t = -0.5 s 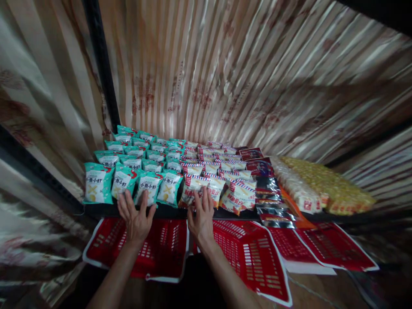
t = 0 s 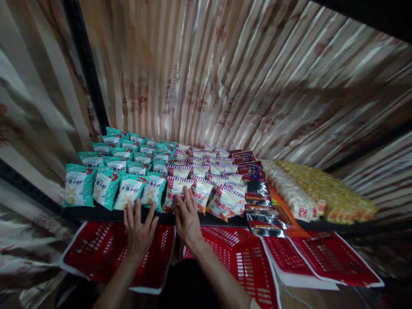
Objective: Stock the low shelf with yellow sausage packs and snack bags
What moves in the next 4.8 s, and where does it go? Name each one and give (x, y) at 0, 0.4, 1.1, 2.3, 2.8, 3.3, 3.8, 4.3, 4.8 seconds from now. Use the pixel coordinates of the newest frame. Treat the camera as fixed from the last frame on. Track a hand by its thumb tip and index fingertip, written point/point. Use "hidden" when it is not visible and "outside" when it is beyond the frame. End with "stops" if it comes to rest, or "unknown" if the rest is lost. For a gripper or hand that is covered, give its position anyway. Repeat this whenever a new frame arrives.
left hand: (155, 216)/(155, 205) (179, 212)/(178, 200) (184, 205)/(186, 192) (183, 205)/(184, 192) (183, 204)/(184, 192) (183, 204)/(184, 192) (183, 204)/(185, 192) (182, 206)/(187, 197) (207, 214)/(216, 205)
right hand: (182, 211)/(176, 194) (188, 188)/(183, 177) (185, 169)/(181, 170) (183, 156)/(181, 157) (181, 154)/(181, 153) (185, 143)/(184, 143) (184, 147)/(182, 148) (200, 144)/(197, 144) (229, 170)/(222, 170)

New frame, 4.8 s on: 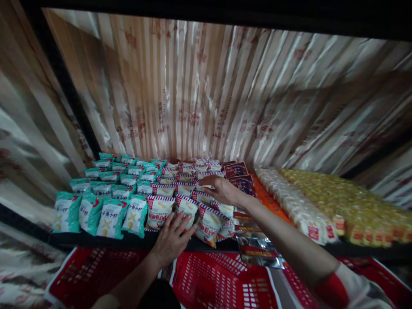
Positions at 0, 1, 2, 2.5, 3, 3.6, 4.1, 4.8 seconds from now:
white and red snack bag with striped edge: (209, 225) (209, 225) (209, 225) (209, 225) (206, 226) (202, 219) (201, 219) (198, 220)
left hand: (188, 238)/(195, 227) (187, 230)/(190, 217) (186, 227)/(191, 218) (183, 229)/(191, 222) (186, 234)/(192, 223) (199, 244)/(211, 238) (201, 245)/(211, 235) (203, 246)/(211, 235)
right hand: (202, 189)/(197, 189) (180, 177)/(185, 184) (182, 159)/(184, 162) (202, 178)/(198, 176) (217, 228)/(209, 210) (209, 212)/(204, 203) (203, 201)/(204, 204) (201, 178)/(202, 182)

